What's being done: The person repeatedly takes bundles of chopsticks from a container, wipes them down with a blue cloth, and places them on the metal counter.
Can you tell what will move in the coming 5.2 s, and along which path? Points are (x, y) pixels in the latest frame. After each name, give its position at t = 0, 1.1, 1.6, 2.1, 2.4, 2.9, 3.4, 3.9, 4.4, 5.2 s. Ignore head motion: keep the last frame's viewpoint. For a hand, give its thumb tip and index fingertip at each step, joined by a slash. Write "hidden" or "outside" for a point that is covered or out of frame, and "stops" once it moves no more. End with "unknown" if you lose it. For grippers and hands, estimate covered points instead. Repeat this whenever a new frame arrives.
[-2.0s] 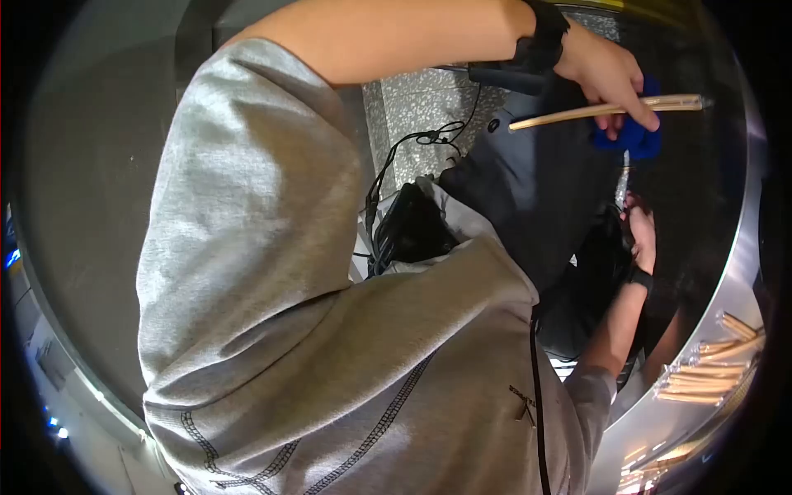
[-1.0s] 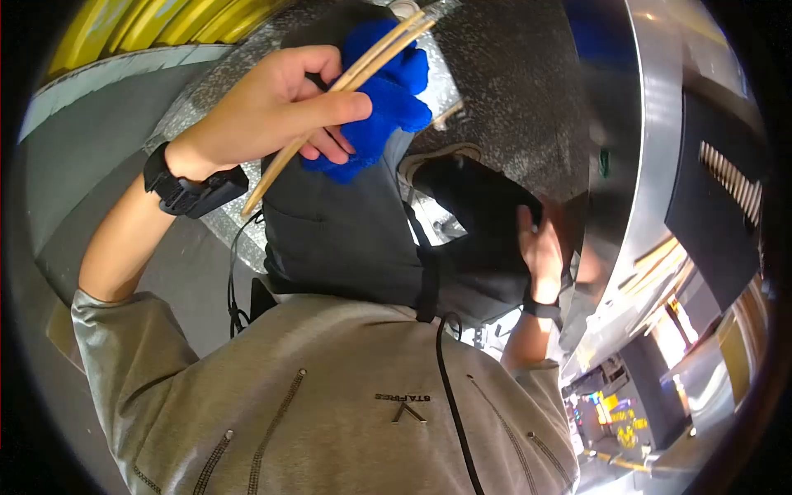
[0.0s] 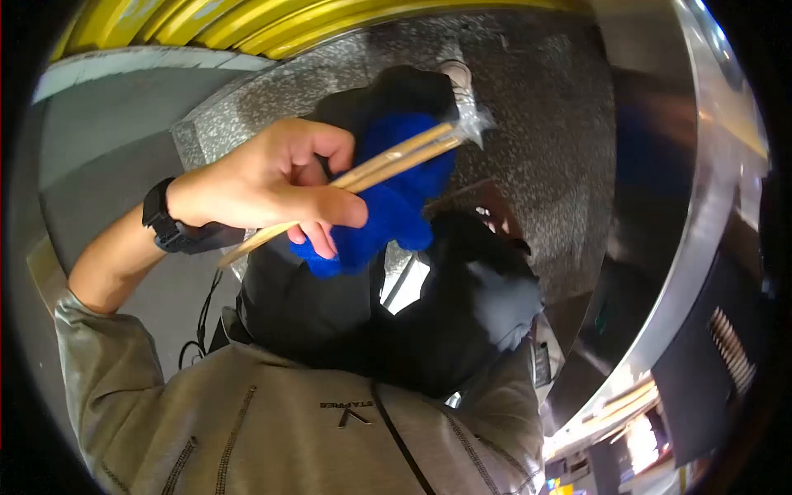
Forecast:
blue cloth: (384, 204) (423, 209) (443, 253) (442, 374) outside outside outside outside outside outside
wrapped pair of chopsticks: (349, 186) (390, 189) (352, 239) (383, 365) outside outside outside outside outside outside
wrapped pair of chopsticks: hidden (516, 211) (557, 352) (565, 458) (585, 440) stops
left hand: (356, 218)/(320, 192) (406, 218)/(371, 198) (424, 235)/(385, 219) (418, 378)/(405, 361) outside outside outside outside outside outside
right hand: (476, 171)/(466, 166) (448, 197)/(448, 195) (478, 415)/(500, 407) outside/(582, 489) outside outside outside outside outside outside

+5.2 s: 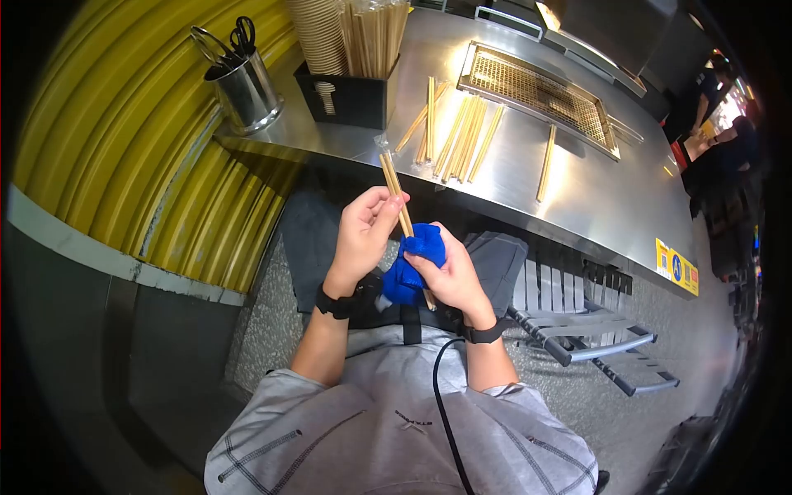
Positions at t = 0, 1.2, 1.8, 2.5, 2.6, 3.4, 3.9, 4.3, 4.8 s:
blue cloth: (413, 262) (469, 231) (476, 233) (549, 239) (548, 238) (517, 235) (449, 269) (488, 229) (515, 231)
wrapped pair of chopsticks: (406, 223) (486, 214) (509, 209) (427, 120) stops
wrapped pair of chopsticks: (546, 163) (546, 163) (546, 163) (546, 163) (546, 163) (517, 168) (408, 164) (504, 210) (510, 229)
left hand: (401, 198)/(408, 193) (449, 236)/(458, 210) (452, 234)/(447, 257) (414, 158)/(412, 148) (425, 147)/(419, 132) (426, 197)/(433, 197) (438, 199)/(451, 192) (452, 228)/(460, 235) (460, 244)/(462, 252)
right hand: (408, 256)/(414, 240) (469, 225)/(483, 210) (486, 223)/(493, 213) (580, 227)/(571, 220) (576, 226)/(569, 218) (515, 220)/(534, 216) (446, 255)/(461, 222) (523, 227)/(513, 198) (556, 211)/(555, 199)

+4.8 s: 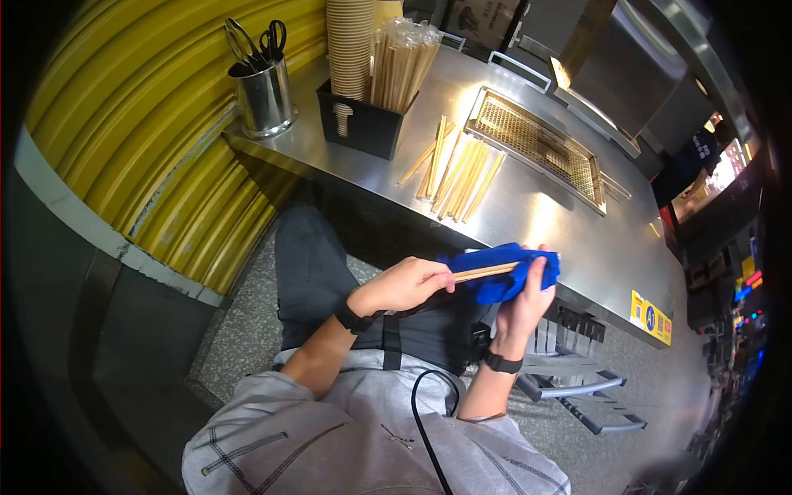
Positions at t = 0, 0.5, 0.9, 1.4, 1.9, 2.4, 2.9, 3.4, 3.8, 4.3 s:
blue cloth: (502, 272) (454, 265) (514, 260) (439, 279) (418, 309) (457, 272) (418, 303) (442, 296) (454, 301) (449, 300)
wrapped pair of chopsticks: (495, 270) (494, 254) (499, 259) (441, 251) (372, 228) (405, 243) (375, 232) (435, 204) (449, 164) (454, 172)
left hand: (451, 278)/(451, 286) (449, 264)/(441, 286) (451, 268)/(443, 280) (421, 235)/(427, 232) (356, 196)/(368, 200) (404, 220)/(398, 227) (367, 202)/(367, 208) (429, 237)/(427, 244) (444, 177)/(433, 155) (399, 85)/(382, 79)
right hand: (542, 258)/(542, 247) (475, 265)/(482, 244) (545, 255)/(539, 234) (427, 271)/(436, 256) (407, 302)/(411, 291) (455, 269)/(475, 241) (410, 297)/(417, 278) (445, 282)/(451, 269) (460, 284)/(466, 273) (456, 283)/(461, 271)

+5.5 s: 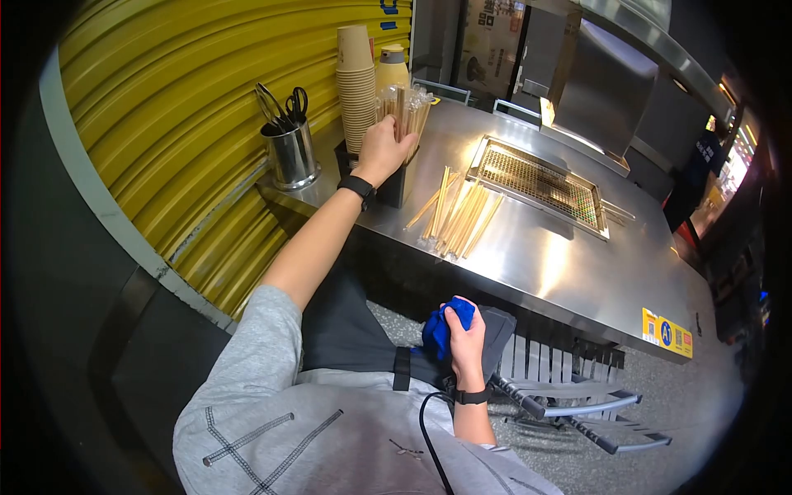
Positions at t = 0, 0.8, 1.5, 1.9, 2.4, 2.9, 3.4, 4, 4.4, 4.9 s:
blue cloth: (445, 325) (442, 319) (429, 338) (438, 332) (468, 300) (521, 299) (484, 299) (458, 305) (513, 281) (448, 297)
small bundle of wrapped chopsticks: (400, 121) (427, 244) (407, 234) (420, 246) (453, 295) (504, 292) (490, 286) (486, 282) (485, 292) (485, 274)
left hand: (412, 134)/(398, 131) (433, 207)/(423, 202) (406, 211)/(404, 216) (429, 248)/(437, 253) (451, 307)/(446, 318) (449, 306)/(451, 316) (450, 305)/(449, 315) (449, 304)/(446, 319) (450, 308)/(441, 325) (446, 297)/(433, 320)
right hand: (447, 309)/(453, 299) (479, 299)/(463, 281) (432, 313)/(439, 300) (431, 316)/(437, 306) (483, 293)/(484, 272) (544, 286)/(545, 281) (505, 281)/(506, 276) (467, 286)/(472, 277) (541, 259)/(536, 256) (477, 278)/(474, 267)

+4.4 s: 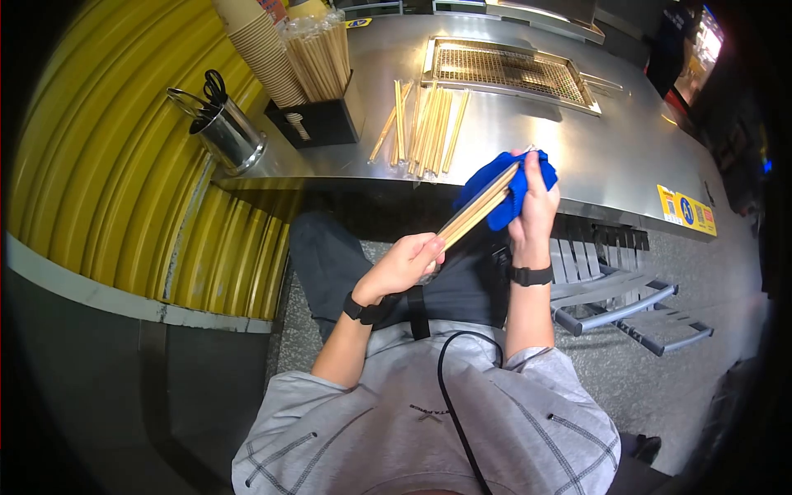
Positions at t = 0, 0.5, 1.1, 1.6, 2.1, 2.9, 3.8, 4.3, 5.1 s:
blue cloth: (506, 188) (436, 229) (502, 170) (440, 229) (472, 205) (453, 222) (451, 217) (409, 263) (406, 245)
small bundle of wrapped chopsticks: (476, 210) (470, 188) (477, 198) (467, 195) (478, 192) (471, 185) (456, 187) (391, 242) (376, 227)
left hand: (442, 240)/(439, 261) (434, 227)/(429, 258) (441, 235)/(428, 266) (436, 231)/(439, 271) (450, 238)/(444, 258) (447, 235)/(448, 238) (438, 248)/(438, 249) (378, 200)/(388, 205) (372, 200)/(372, 208)
right hand: (532, 154)/(525, 151) (461, 198)/(456, 184) (534, 134)/(524, 128) (467, 197)/(460, 184) (490, 167)/(487, 162) (455, 195)/(462, 180) (446, 191)/(451, 188) (390, 259)/(396, 250) (388, 246)/(394, 207)

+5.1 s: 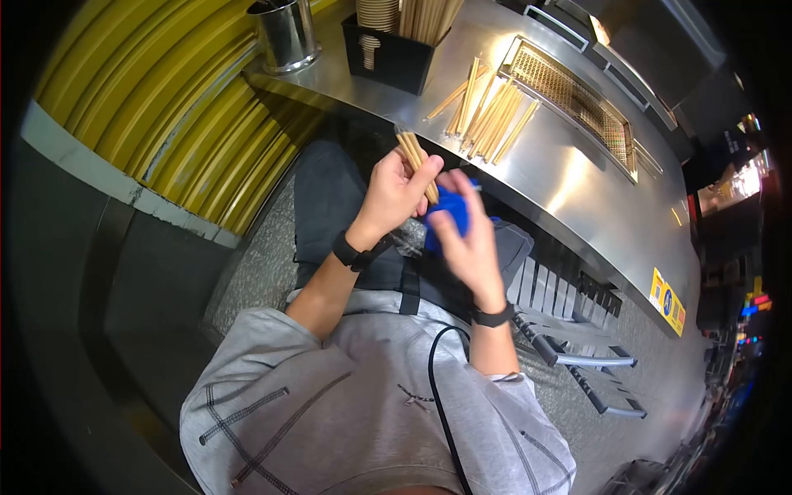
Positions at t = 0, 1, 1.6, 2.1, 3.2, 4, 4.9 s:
blue cloth: (450, 219) (449, 245) (439, 268) (442, 264) (442, 265) (458, 243) (475, 230)
small bundle of wrapped chopsticks: (428, 188) (412, 180) (390, 174) (458, 140) (482, 104) stops
small bundle of wrapped chopsticks: hidden hidden hidden hidden (414, 2) outside (494, 202)
left hand: (437, 160)/(430, 167) (422, 157)/(418, 165) (388, 135)/(391, 149) (464, 184)/(441, 193) (417, 9)/(403, 6) outside (478, 200)/(466, 187)
right hand: (434, 213)/(453, 176) (437, 234)/(446, 206) (434, 255)/(435, 248) (440, 248)/(439, 242) (450, 239)/(450, 234) (512, 225)/(474, 212) (490, 207)/(497, 197)

